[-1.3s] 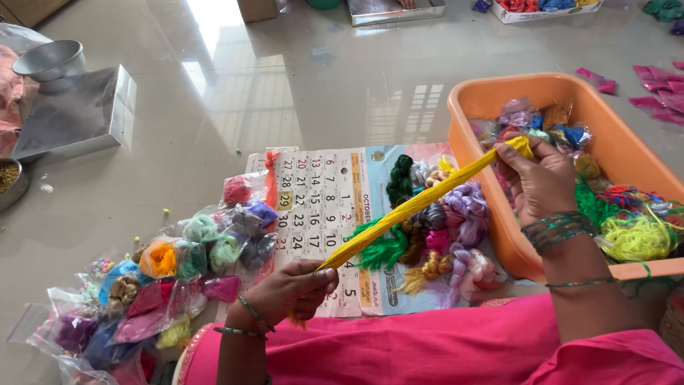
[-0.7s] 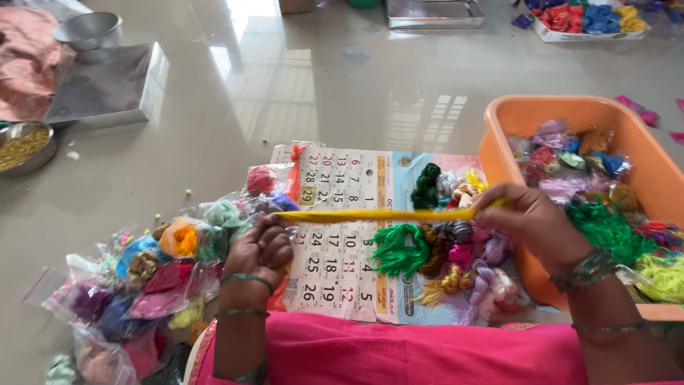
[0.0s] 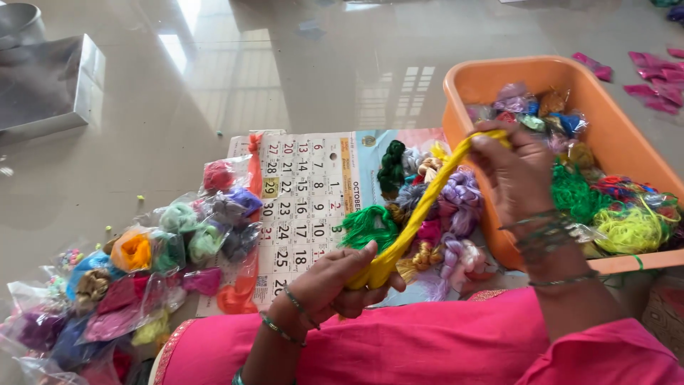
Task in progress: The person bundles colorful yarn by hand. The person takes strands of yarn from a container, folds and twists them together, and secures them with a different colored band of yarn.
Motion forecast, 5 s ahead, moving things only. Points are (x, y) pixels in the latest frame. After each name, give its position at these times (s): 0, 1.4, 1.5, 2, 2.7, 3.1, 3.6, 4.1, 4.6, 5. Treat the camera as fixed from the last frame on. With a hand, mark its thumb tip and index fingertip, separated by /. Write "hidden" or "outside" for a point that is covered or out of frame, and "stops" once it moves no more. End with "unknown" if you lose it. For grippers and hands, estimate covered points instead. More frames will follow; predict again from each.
yellow yarn skein: (424, 205) (334, 240) (337, 238) (336, 235) (336, 233) (346, 225) (340, 240) (348, 233) (371, 234) (373, 234)
left hand: (370, 243)/(395, 285) (353, 246)/(343, 262) (352, 247)/(341, 259) (345, 242)/(335, 249) (333, 244)/(310, 231) (345, 240)/(336, 234) (345, 246)/(352, 240) (340, 242)/(340, 235) (348, 246)/(353, 247) (354, 251)/(347, 257)
right hand: (484, 138)/(485, 125) (366, 238)/(369, 224) (364, 239)/(364, 220) (358, 253)/(352, 245) (344, 250)/(348, 241) (350, 242)/(346, 219) (341, 262)/(341, 244) (367, 217)/(356, 222) (382, 206)/(371, 213) (384, 204)/(373, 211)

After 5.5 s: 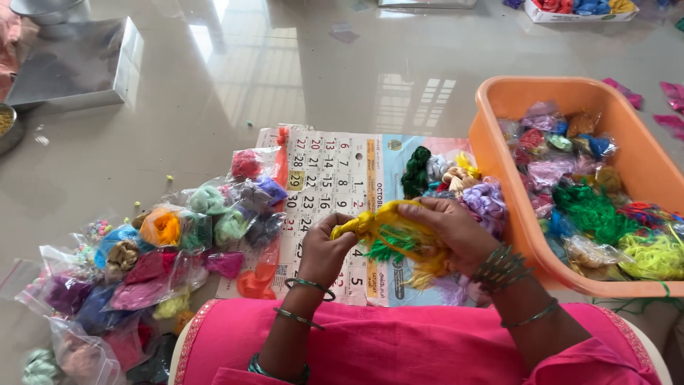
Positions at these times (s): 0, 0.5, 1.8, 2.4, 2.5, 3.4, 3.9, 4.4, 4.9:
yellow yarn skein: (393, 219) (380, 233) (381, 205) (408, 208) (413, 206) (383, 243) (384, 241) stops
left hand: (355, 233)/(358, 225) (340, 227)/(349, 227) (299, 201)/(301, 204) (327, 237)/(339, 258) (335, 245)/(336, 264) (363, 224)/(380, 244) (373, 242)/(377, 250) (374, 239)/(377, 237) (379, 252)/(381, 253)
right hand: (406, 207)/(393, 214) (397, 274)/(387, 265) (459, 199)/(451, 185) (476, 177)/(470, 161) (473, 179)/(469, 162) (397, 218)/(376, 215) (389, 246)/(368, 227) (398, 232)/(381, 226) (401, 243)/(373, 212)

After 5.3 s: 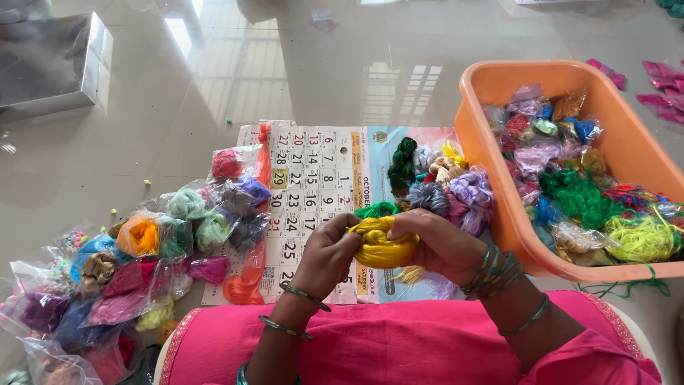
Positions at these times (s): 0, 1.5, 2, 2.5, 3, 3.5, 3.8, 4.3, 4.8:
yellow yarn skein: (384, 242) (400, 221) (428, 198) (438, 201) stops
coral-orange yarn skein: (263, 218) (263, 218) (263, 218) (263, 218) (267, 207) (280, 222) stops
small clear plastic bag: hidden hidden hidden hidden hidden hidden hidden (315, 122) (349, 217)
left hand: (359, 234)/(364, 231) (393, 269)/(396, 266) (386, 274)/(386, 265) (312, 207)/(316, 205) (313, 219)/(315, 215) (341, 227)/(344, 230) (340, 222)/(343, 221) (342, 230)/(346, 229) (321, 211)/(328, 218)
right hand: (393, 226)/(381, 229) (400, 211)/(396, 206) (430, 205)/(439, 192) (301, 170)/(292, 159) (313, 165)/(303, 156) (363, 182)/(356, 174) (320, 154)/(314, 139) (320, 129)/(326, 121) (379, 204)/(354, 188)

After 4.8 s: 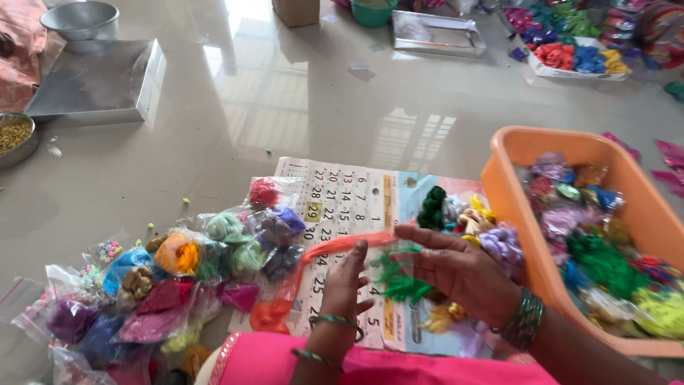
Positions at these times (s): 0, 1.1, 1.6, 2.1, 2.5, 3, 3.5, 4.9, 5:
yellow yarn skein: (470, 241) (470, 241) (470, 241) (461, 256) (478, 237) (423, 259) (417, 264) (418, 279) (415, 287)
small clear plastic bag: (393, 257) (396, 263) (382, 276) (381, 278) (386, 276) (384, 276) (385, 277) (397, 269) (397, 269)
left hand: (361, 246)/(363, 254) (383, 258)/(381, 267) (374, 266)/(377, 270) (380, 271)/(376, 272) (386, 272)/(380, 272) (385, 270)/(378, 269) (394, 273)/(392, 262) (399, 265)/(395, 259) (396, 262)/(389, 262)
right hand: (426, 249)/(399, 230) (413, 274)/(409, 229) (393, 283)/(389, 282) (461, 254)/(474, 238) (488, 228)/(489, 230) (440, 243)/(426, 235) (422, 251)/(419, 245) (412, 276)/(408, 270) (412, 280)/(406, 273)

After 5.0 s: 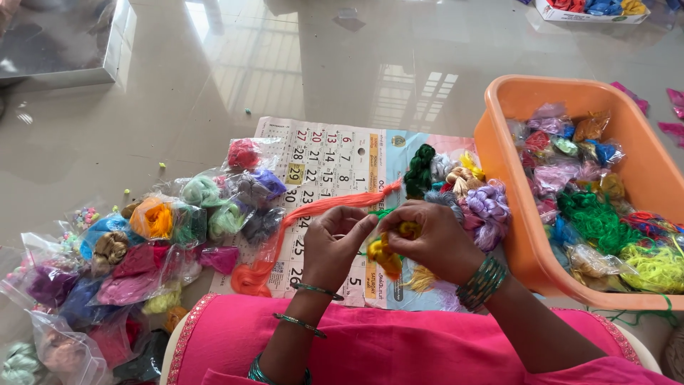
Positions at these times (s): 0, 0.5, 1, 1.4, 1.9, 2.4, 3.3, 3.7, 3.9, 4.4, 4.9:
yellow yarn skein: (391, 245) (385, 244) (386, 237) (376, 245) (372, 247) (370, 252) (358, 268) (375, 234) (360, 233) (364, 231) (378, 229)
small clear plastic bag: (374, 228) (364, 229) (367, 231) (357, 226) (357, 222) (357, 226) (328, 223) (333, 216) (341, 223) (357, 231) (367, 231)
left hand: (373, 221)/(367, 221) (365, 229)/(355, 219) (378, 234)/(358, 210) (355, 223)/(345, 213) (353, 216)/(338, 210) (347, 224)/(339, 219) (318, 223)/(324, 215) (327, 224)/(327, 206) (357, 235)/(353, 221) (370, 238)/(362, 218) (376, 251)/(363, 227)
right hand: (389, 238)/(384, 231) (381, 237)/(378, 226) (378, 242)/(368, 220) (375, 241)/(367, 218) (375, 246)/(365, 219) (374, 250)/(361, 223) (357, 283)/(355, 272) (372, 248)/(369, 223) (369, 237)/(354, 227) (364, 233)/(351, 235) (363, 236)/(370, 226)

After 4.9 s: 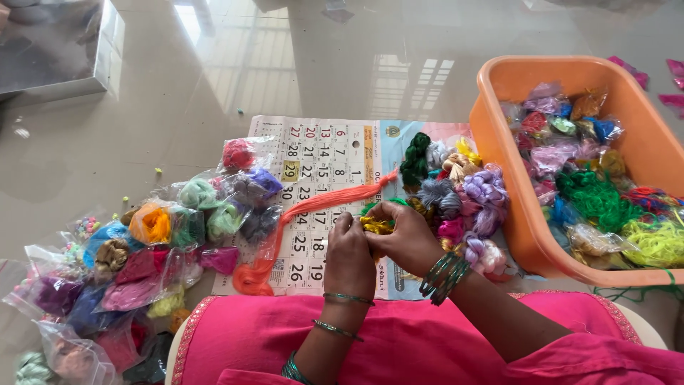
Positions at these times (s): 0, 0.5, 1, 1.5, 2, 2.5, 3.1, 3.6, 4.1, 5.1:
yellow yarn skein: (374, 226) (361, 227) (348, 232) (348, 249) (357, 259) (340, 248) (184, 196) stops
coral-orange yarn skein: (290, 213) (290, 213) (290, 213) (290, 213) (290, 213) (290, 213) (290, 213) (293, 208) (345, 186) outside
small clear plastic bag: (364, 229) (357, 230) (348, 234) (348, 241) (357, 257) (340, 246) (184, 196) stops
left hand: (375, 248)/(360, 224) (356, 234)/(355, 218) (346, 238)/(348, 220) (352, 237)/(357, 225) (362, 262)/(355, 216) (326, 235)/(328, 229) (204, 209)/(202, 214) (208, 202)/(202, 204) (373, 207)/(364, 156) (465, 202)/(457, 164)
right hand: (360, 234)/(366, 224) (366, 233)/(367, 221) (367, 266)/(345, 237) (358, 247)/(361, 242) (363, 264)/(368, 262) (374, 226)/(369, 217) (437, 171)/(434, 168) (385, 189)/(380, 176) (345, 199)/(337, 182) (516, 212)/(492, 163)

